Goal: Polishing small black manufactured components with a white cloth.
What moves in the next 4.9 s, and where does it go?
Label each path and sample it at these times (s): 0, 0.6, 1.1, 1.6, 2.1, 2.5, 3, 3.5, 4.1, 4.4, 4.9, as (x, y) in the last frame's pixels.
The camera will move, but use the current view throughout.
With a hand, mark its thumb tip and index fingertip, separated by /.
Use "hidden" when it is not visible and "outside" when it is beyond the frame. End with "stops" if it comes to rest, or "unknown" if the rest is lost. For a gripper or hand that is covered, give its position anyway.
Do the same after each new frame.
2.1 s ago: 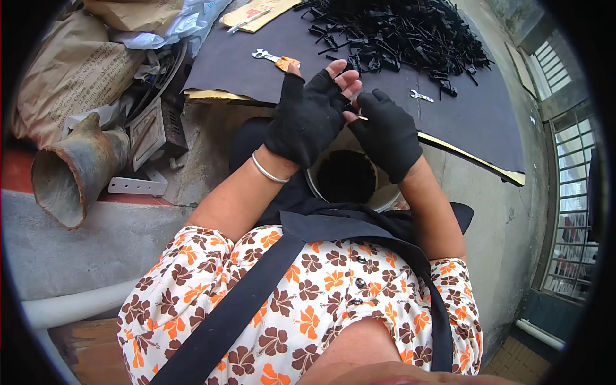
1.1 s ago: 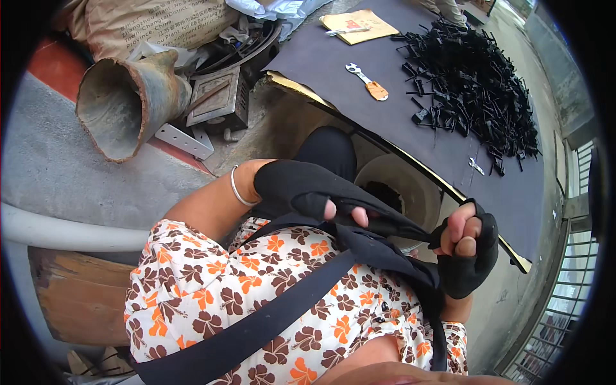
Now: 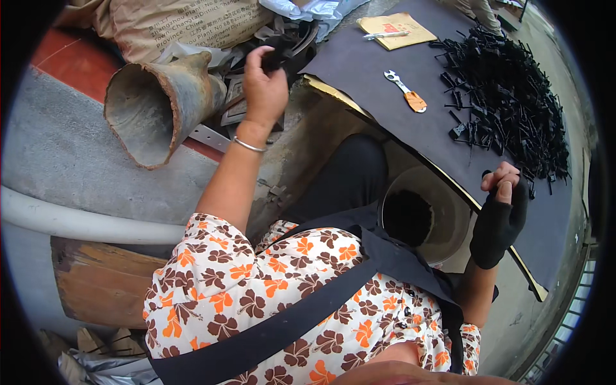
white cloth glove: hidden hidden hidden (453, 151) (478, 176) (496, 181) (522, 190) (501, 217) (550, 181) (533, 189) (545, 179)
left hand: (278, 60)/(268, 46) (271, 49)/(256, 46) (273, 25)/(270, 26) (449, 118)/(454, 106) (484, 149)/(482, 137) (493, 212)/(484, 196) (522, 97)/(540, 179) (517, 195)/(489, 218) (521, 78)/(569, 158) (545, 134)/(548, 165) (550, 153)/(553, 163)
right hand: (502, 179)/(495, 184) (465, 186)/(465, 191) (464, 187)/(466, 190) (432, 200)/(458, 174) (488, 190)/(487, 185) (499, 190)/(496, 187) (450, 219)/(459, 217) (457, 226)/(465, 229) (508, 219)/(521, 219) (545, 200)/(555, 189) (500, 184)/(517, 181)

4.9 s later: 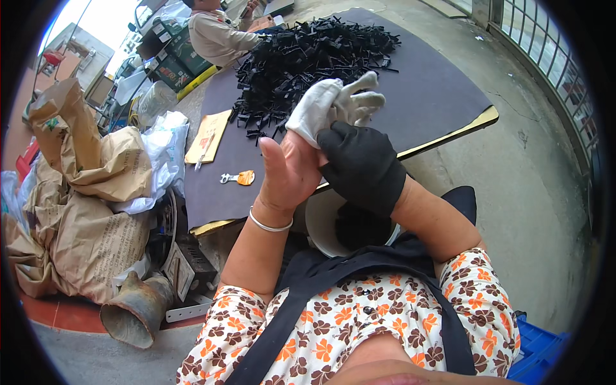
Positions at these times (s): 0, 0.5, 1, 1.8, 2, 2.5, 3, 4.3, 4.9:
white cloth glove: (325, 106) (286, 109) (318, 128) (305, 114) (323, 123) (317, 134) (324, 147) (341, 137) (347, 141)
left hand: (241, 139)/(321, 83) (167, 135)/(272, 42) (187, 147)/(312, 51) (250, 150)/(305, 75) (320, 152)/(334, 94) (347, 177)/(338, 98) (336, 172)/(339, 117) (330, 171)/(316, 151) (331, 184)/(332, 136)
right hand: (318, 156)/(324, 136) (301, 206)/(298, 198) (323, 150)/(313, 151) (317, 170)/(314, 143) (352, 119)/(351, 104) (342, 111)/(329, 113) (367, 87)/(359, 93) (365, 98)/(359, 97) (355, 101)/(353, 92)

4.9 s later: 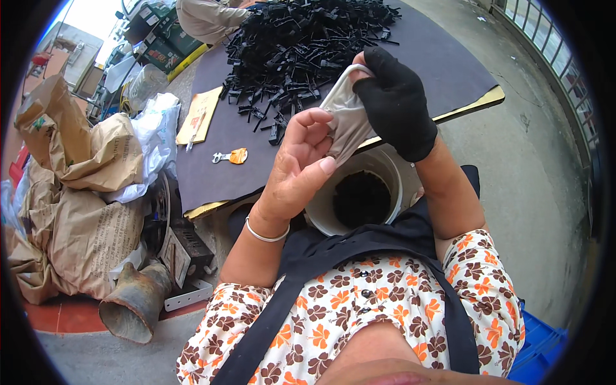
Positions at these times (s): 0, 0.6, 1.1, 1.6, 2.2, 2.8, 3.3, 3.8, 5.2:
white cloth glove: (346, 116) (326, 111) (289, 103) (316, 97) (319, 103) (314, 112) (265, 97) (322, 100) (331, 107)
left hand: (329, 163)/(329, 110) (343, 169)/(342, 113) (209, 110)/(295, 60) (251, 117)/(292, 79) (231, 124)/(299, 81) (306, 125)/(338, 105) (155, 142)/(206, 52) (240, 164)/(332, 75) (228, 101)/(336, 73)
right hand: (355, 73)/(353, 63) (315, 160)/(312, 151) (350, 77)/(343, 65) (381, 44)/(370, 46) (380, 48)/(374, 55) (321, 125)/(325, 116) (305, 187)/(304, 179) (317, 202)/(312, 194) (381, 84)/(386, 83)

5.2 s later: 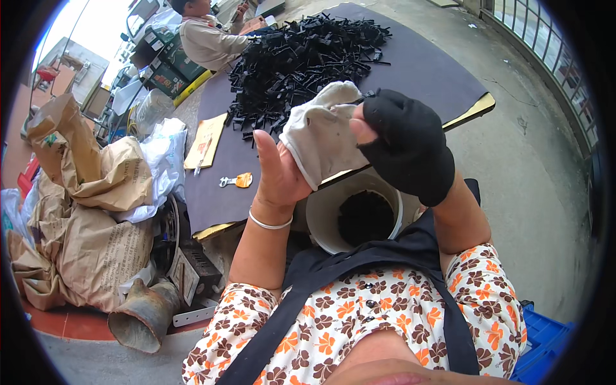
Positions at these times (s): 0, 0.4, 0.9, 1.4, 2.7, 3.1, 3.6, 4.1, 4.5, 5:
white cloth glove: (322, 133) (317, 103) (293, 112) (319, 128) (291, 129) (287, 142) (287, 143) (285, 139) (226, 165) (264, 167)
left hand: (232, 131)/(328, 100) (213, 137)/(318, 68) (185, 131)/(284, 44) (200, 197)/(294, 46) (226, 146)/(285, 87) (269, 168)/(301, 112) (295, 170)/(297, 108) (289, 141)/(279, 106) (245, 155)/(249, 152) (287, 158)/(279, 152)
right hand: (366, 108)/(370, 106) (321, 168)/(327, 153) (322, 194)/(316, 185) (312, 170)/(295, 154) (321, 178)/(310, 166) (313, 170)/(299, 143) (310, 183)/(304, 186) (308, 182)/(304, 174) (359, 121)/(355, 113) (361, 133)/(361, 128)

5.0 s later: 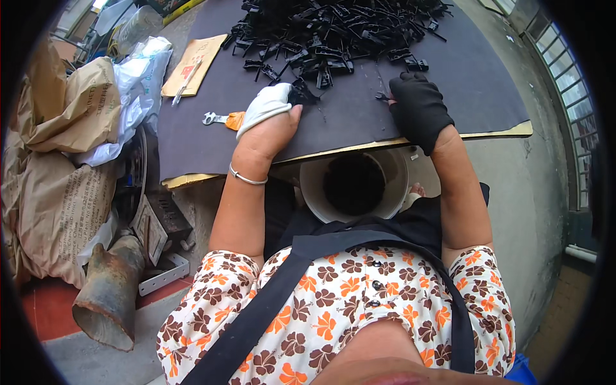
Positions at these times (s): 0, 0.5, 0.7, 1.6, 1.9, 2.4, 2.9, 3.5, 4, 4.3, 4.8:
small silver wrench: (384, 97) hidden hidden (381, 86) (383, 91) (371, 96) (370, 102) (369, 108) (370, 108) (363, 104) (361, 103)
white cloth glove: (267, 106) (276, 106) (272, 104) (322, 91) (339, 102) (333, 102) (337, 112) (320, 91) (333, 107) (327, 103) (330, 113)
small black plastic component: (302, 93) (308, 96) (301, 90) (358, 81) (372, 98) (363, 97) (354, 91) (342, 84) (359, 109) (349, 102) (351, 107)
small black plastic component: hidden (324, 138) (352, 86) (364, 73) stops
left hand: (299, 101)/(289, 91) (306, 100)/(297, 88) (304, 95)/(296, 85) (364, 96)/(360, 70) (370, 118)/(378, 85) (363, 109)/(370, 80) (359, 110)/(376, 87) (351, 97)/(353, 69) (352, 120)/(370, 101) (355, 115)/(365, 98) (354, 118)/(359, 98)
right hand: (395, 99)/(398, 94) (335, 144)/(334, 121) (352, 104)/(355, 83) (368, 110)/(374, 100) (367, 108)/(374, 97) (372, 104)/(365, 105) (367, 106)/(363, 107) (373, 117)/(370, 109) (367, 121)/(374, 119) (369, 113)/(372, 122) (357, 112)/(355, 116)

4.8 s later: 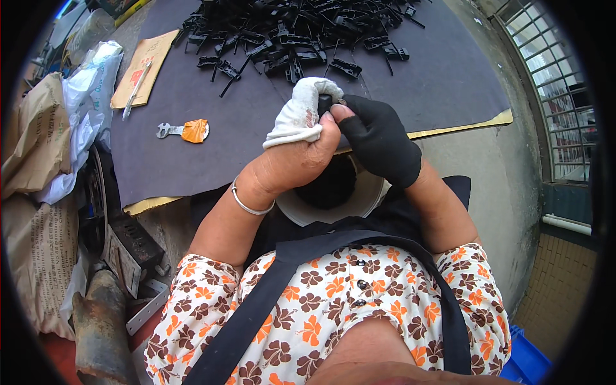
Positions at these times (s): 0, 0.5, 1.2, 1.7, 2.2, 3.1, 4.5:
small silver wrench: (340, 102) (344, 113) (350, 130) (342, 93) (345, 96) (357, 112) (372, 88)
white cloth glove: (300, 114) (297, 127) (295, 100) (294, 108) (285, 95) (299, 107) (291, 112)
small black plastic component: (345, 67) (344, 68) (334, 93) (329, 96) (315, 90) (326, 108) hidden
left hand: (329, 117)/(334, 94) (334, 134)/(348, 119) (334, 106)/(341, 78) (332, 109)/(339, 79) (330, 103)/(328, 70) (333, 123)/(342, 99) (328, 115)/(333, 110)
right hand: (332, 110)/(328, 113) (355, 81)/(367, 67) (329, 124)/(340, 112) (338, 103)/(331, 104) (344, 112)/(342, 103) (347, 123)/(347, 118) (367, 96)/(370, 90)

